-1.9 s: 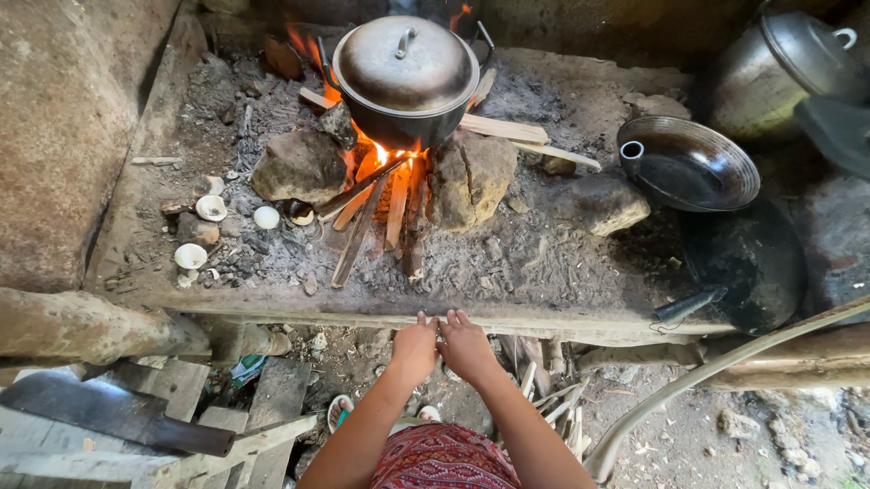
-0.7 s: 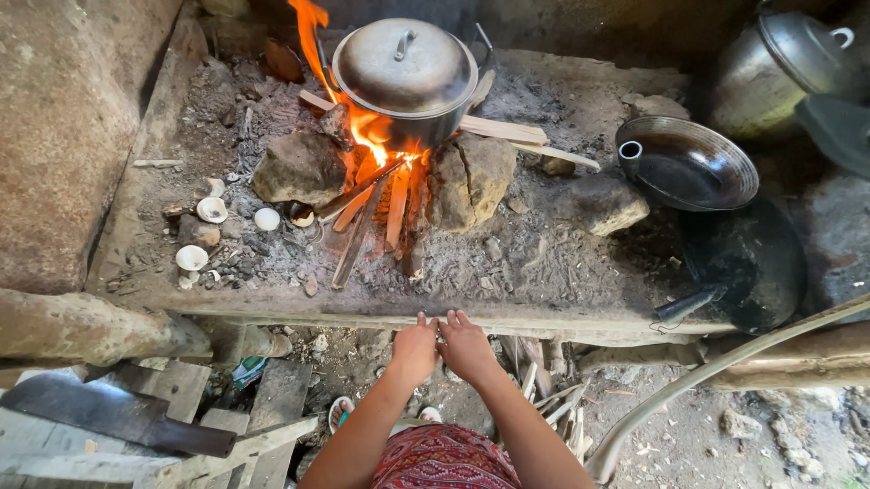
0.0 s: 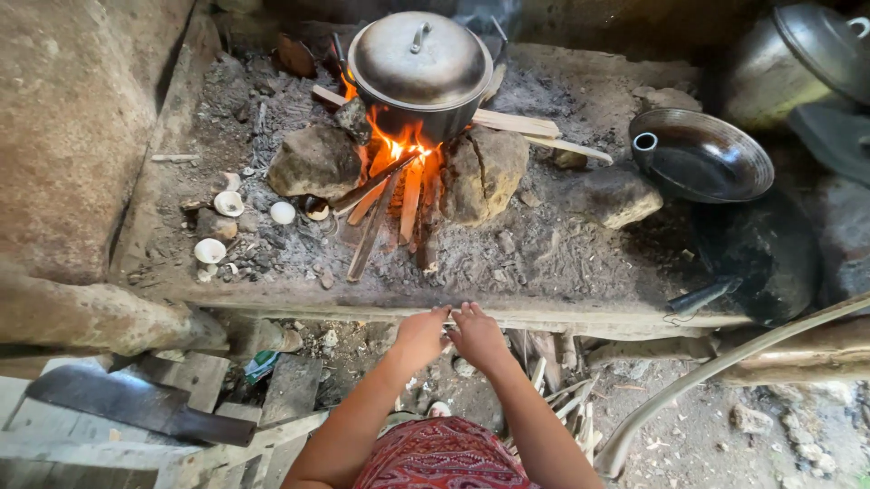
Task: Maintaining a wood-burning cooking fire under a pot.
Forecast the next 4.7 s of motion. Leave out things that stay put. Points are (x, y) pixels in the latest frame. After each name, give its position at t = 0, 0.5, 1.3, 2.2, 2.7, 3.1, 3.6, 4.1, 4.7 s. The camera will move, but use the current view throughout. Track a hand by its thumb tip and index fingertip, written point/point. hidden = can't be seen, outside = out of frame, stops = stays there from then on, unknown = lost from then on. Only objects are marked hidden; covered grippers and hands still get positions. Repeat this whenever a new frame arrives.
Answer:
dark charred firewood stick: (374, 183) (372, 187) (380, 185) (403, 188) stops
left hand: (445, 340)/(444, 305) (339, 219)/(336, 215) (355, 218)/(341, 210) (390, 213)/(379, 209) (405, 257)/(388, 239) (424, 317)/(417, 295) (463, 340)/(465, 317) (468, 345)/(470, 318) (465, 337)/(468, 326)
right hand: (451, 334)/(456, 311) (447, 332)/(454, 313) (438, 329)/(450, 311) (448, 335)/(454, 314) (446, 331)/(452, 311) (450, 337)/(458, 319) (466, 341)/(468, 317) (474, 345)/(476, 323) (476, 337)/(478, 323)

